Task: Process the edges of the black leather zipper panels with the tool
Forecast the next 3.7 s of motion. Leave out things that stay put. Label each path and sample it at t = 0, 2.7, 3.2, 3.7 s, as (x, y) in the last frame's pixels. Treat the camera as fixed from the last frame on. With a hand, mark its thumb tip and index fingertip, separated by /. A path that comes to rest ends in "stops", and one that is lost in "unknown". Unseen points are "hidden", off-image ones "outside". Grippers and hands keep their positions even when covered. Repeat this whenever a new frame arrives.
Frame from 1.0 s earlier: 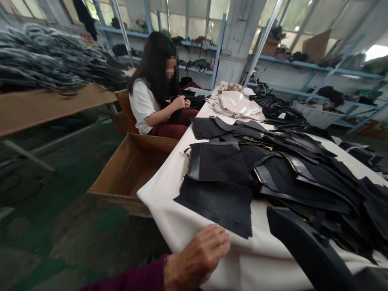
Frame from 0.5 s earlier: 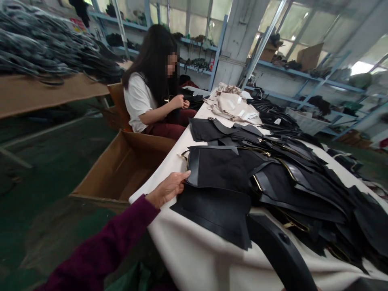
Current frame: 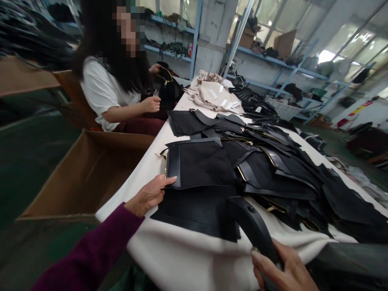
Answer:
black leather zipper panel: (199, 182) (220, 159) (212, 166) (194, 183)
left hand: (180, 180)/(179, 179) (221, 129)/(220, 131) (226, 178)/(225, 188) (230, 217)/(231, 234)

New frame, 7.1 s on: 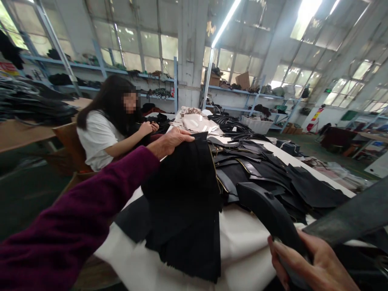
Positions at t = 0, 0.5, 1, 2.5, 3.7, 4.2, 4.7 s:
black curved handheld tool: (272, 217) (264, 233) (257, 248) (234, 245) hidden hidden (237, 203)
black leather zipper panel: (185, 202) (188, 221) (185, 207) (181, 204) (181, 204) (184, 211) (187, 221)
left hand: (195, 140)/(194, 141) (210, 194)/(211, 197) (190, 219)/(192, 219) (194, 246)/(199, 242) (197, 206)/(195, 209) (201, 170)/(200, 173) (210, 181)/(210, 184)

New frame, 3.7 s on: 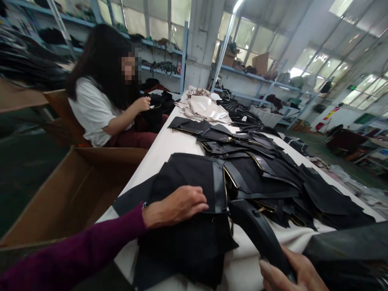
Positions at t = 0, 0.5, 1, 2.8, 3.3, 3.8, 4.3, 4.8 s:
black curved handheld tool: hidden hidden (266, 215) hidden hidden (234, 255) (238, 267) (305, 260)
black leather zipper panel: (130, 202) (130, 202) (130, 202) (130, 202) (193, 242) outside outside outside
black leather zipper panel: (188, 198) (190, 204) (197, 223) (169, 121) (176, 153) stops
left hand: (207, 204)/(204, 206) (211, 162)/(209, 164) (228, 179)/(227, 181) (204, 137)/(206, 137) (181, 203)/(183, 200) (196, 252)/(208, 220) (191, 267)/(205, 219) (178, 253)/(194, 204)

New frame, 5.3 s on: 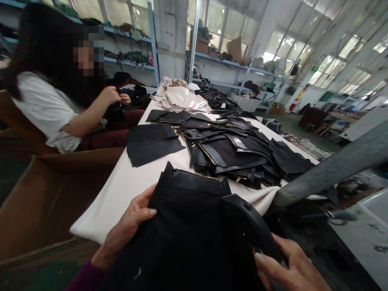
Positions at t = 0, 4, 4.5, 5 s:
black curved handheld tool: hidden (223, 174) (220, 176) (215, 179)
black leather zipper panel: (182, 234) (161, 178) (164, 190) (170, 205)
left hand: (161, 208)/(167, 180) (200, 199)/(211, 205) (177, 149)/(181, 148) (191, 167)/(191, 172)

